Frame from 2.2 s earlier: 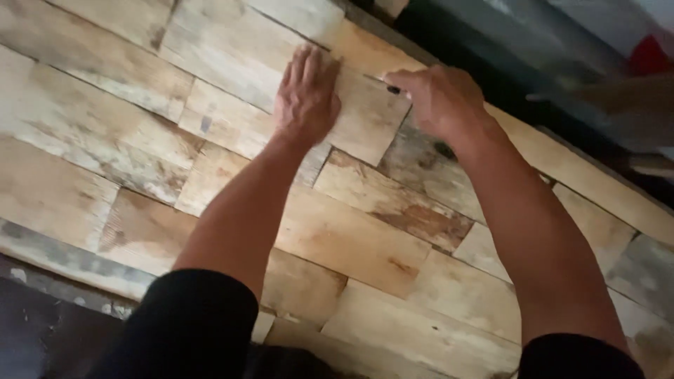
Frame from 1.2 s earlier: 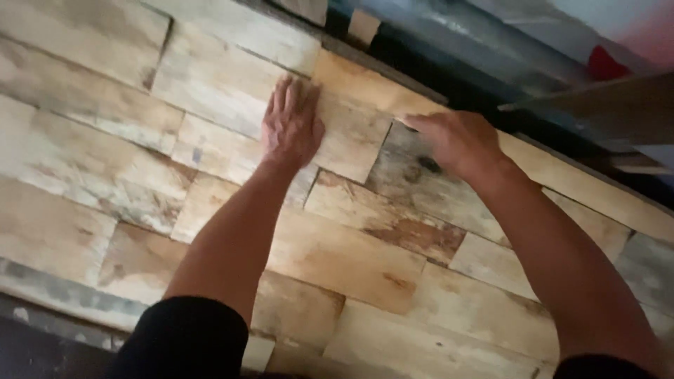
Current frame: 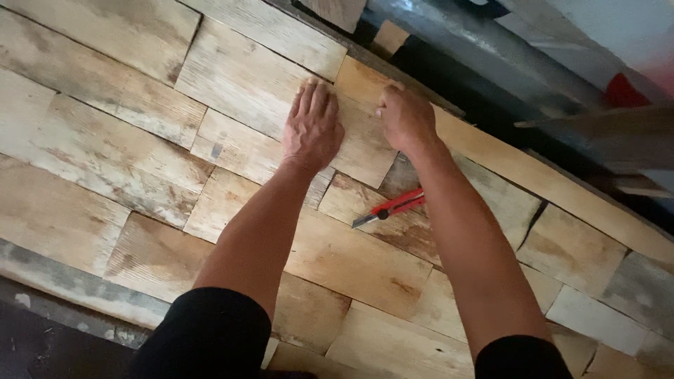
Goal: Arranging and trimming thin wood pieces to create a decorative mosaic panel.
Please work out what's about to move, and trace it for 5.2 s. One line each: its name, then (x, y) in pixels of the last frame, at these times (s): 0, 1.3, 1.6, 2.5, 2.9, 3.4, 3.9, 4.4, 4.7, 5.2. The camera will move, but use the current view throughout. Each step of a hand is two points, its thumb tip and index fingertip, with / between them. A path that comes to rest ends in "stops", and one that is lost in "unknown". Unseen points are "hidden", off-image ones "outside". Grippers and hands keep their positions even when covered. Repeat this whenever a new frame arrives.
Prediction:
red utility knife: (392, 207) (392, 207) (384, 210) (351, 117) (328, 73) (362, 86) (378, 234) (400, 152) (397, 147) (364, 117)
left hand: (336, 119)/(331, 91) (338, 120)/(330, 86) (338, 122)/(322, 73) (327, 113)/(317, 79) (326, 107)/(318, 80) (325, 110)/(323, 85) (349, 134)/(340, 88) (356, 142)/(340, 89) (354, 142)/(338, 97) (347, 127)/(334, 96)
right hand: (378, 111)/(384, 107) (344, 122)/(338, 94) (400, 207)/(392, 199) (349, 130)/(354, 116) (332, 83)/(336, 76) (362, 101)/(365, 99) (376, 247)/(374, 230) (383, 166)/(408, 131) (381, 165)/(402, 129) (366, 135)/(371, 110)

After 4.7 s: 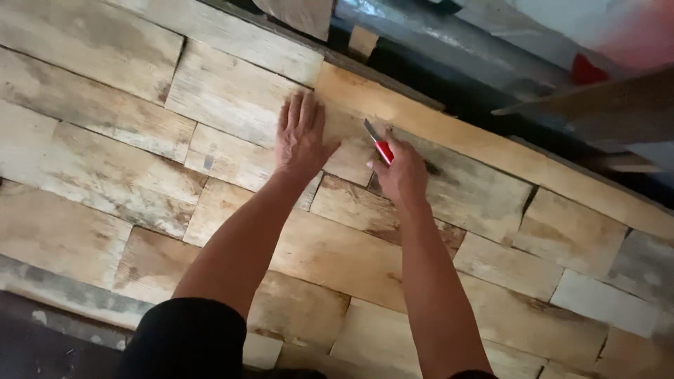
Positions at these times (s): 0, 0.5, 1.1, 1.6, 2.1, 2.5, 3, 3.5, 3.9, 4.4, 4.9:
red utility knife: (381, 146) (345, 120) (325, 115) (321, 111) (333, 115) (341, 109) (345, 113) (351, 114) (353, 103) (301, 86) (313, 81)
left hand: (341, 145)/(321, 103) (332, 131)/(317, 102) (324, 126)/(315, 102) (322, 124)/(312, 101) (324, 130)/(313, 103) (324, 132)/(312, 100) (323, 132)/(313, 103) (321, 127)/(311, 99) (323, 129)/(311, 102) (325, 126)/(312, 102) (319, 128)/(313, 103)
right hand: (369, 165)/(387, 129) (352, 137)/(354, 112) (342, 131)/(332, 100) (339, 126)/(323, 101) (351, 124)/(335, 105) (362, 122)/(342, 106) (367, 122)/(344, 106) (368, 117)/(356, 112) (354, 118)/(359, 106) (320, 92)/(322, 86) (319, 95)/(330, 89)

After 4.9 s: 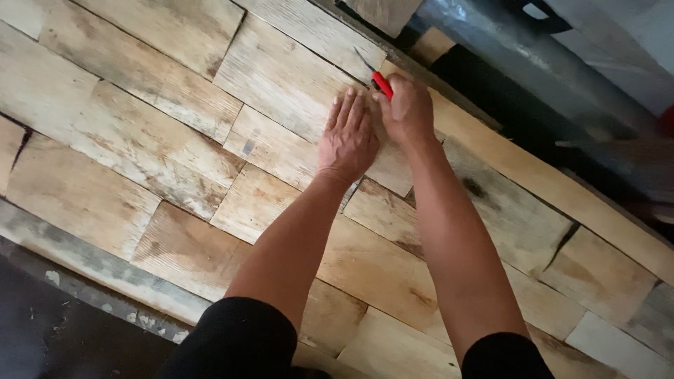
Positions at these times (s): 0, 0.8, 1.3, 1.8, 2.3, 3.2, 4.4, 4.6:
red utility knife: (380, 81) (398, 109) (387, 107) (387, 112) (414, 113) (385, 81) (437, 133) (418, 113)
left hand: (370, 129)/(368, 103) (372, 129)/(368, 104) (372, 130)/(370, 103) (373, 129)/(369, 105) (372, 129)/(366, 98) (373, 129)/(368, 102) (384, 142)/(383, 99) (384, 139)/(383, 99)
right hand: (375, 95)/(387, 91) (401, 122)/(402, 100) (394, 125)/(394, 99) (410, 127)/(394, 105) (426, 132)/(412, 105) (385, 92)/(394, 83) (415, 144)/(429, 136) (407, 120)/(423, 120)

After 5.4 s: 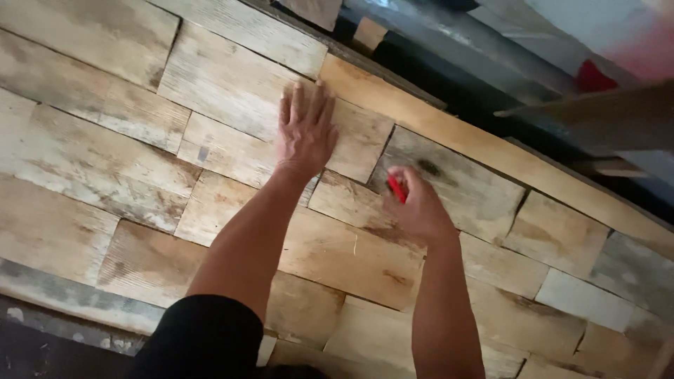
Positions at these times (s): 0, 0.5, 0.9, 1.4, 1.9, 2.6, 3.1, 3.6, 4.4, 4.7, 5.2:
red utility knife: (396, 187) (425, 136) (412, 149) (407, 136) (385, 127) (385, 127) (394, 126) (406, 127) (414, 127) (420, 130) (428, 123)
left hand: (337, 130)/(329, 93) (332, 128)/(333, 94) (351, 142)/(343, 98) (355, 146)/(343, 97) stops
right hand: (385, 194)/(394, 178) (414, 154)/(427, 132) (396, 162)/(414, 131) (405, 148)/(418, 124) (405, 142)/(392, 120) (403, 141)/(394, 126) (414, 141)/(402, 124) (429, 142)/(410, 127) (440, 138)/(420, 120) (444, 142)/(424, 126) (448, 131)/(431, 112)

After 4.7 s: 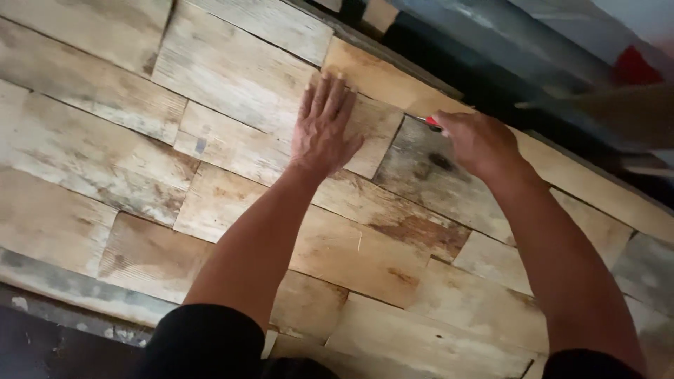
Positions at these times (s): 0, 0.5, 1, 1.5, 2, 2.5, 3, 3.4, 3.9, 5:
red utility knife: (433, 122) (442, 114) (408, 102) (399, 95) (409, 106) (399, 115) (398, 115) (397, 114) (421, 123) (407, 98)
right hand: (458, 136)/(438, 118) (463, 124)/(446, 103) (398, 115)/(410, 107) (406, 115)/(410, 91) (402, 122)/(418, 98) (401, 127)/(413, 118) (401, 125)/(409, 118) (415, 128)/(413, 119) (436, 137)/(431, 126) (392, 109)/(402, 102)

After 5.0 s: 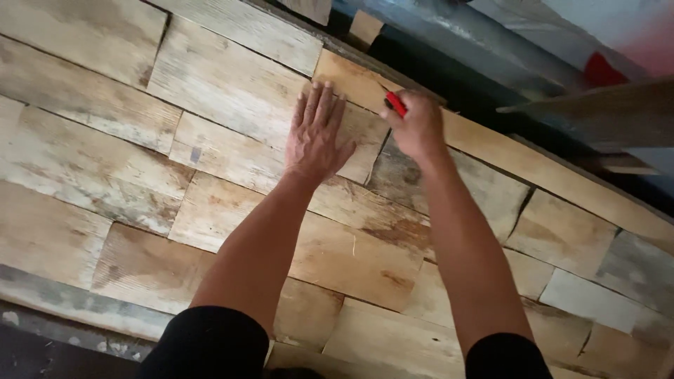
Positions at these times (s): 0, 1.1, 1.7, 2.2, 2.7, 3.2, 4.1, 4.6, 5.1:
red utility knife: (394, 102) (398, 91) (406, 283) (371, 268) (328, 286) (319, 301) (311, 305) (325, 312) (325, 312)
left hand: (354, 142)/(340, 92) (354, 143)/(341, 91) (351, 141)/(349, 100) (342, 141)/(363, 108) (308, 139)/(300, 99) (336, 132)/(327, 84) (351, 140)/(346, 88) (349, 140)/(348, 87) (352, 138)/(352, 87)
right hand: (380, 113)/(389, 105) (390, 103)/(398, 91) (402, 288)/(411, 282) (365, 273)/(374, 269) (321, 301)/(329, 283) (312, 319)/(323, 299) (319, 306)/(334, 286) (446, 210)/(475, 193) (484, 165)/(524, 146)

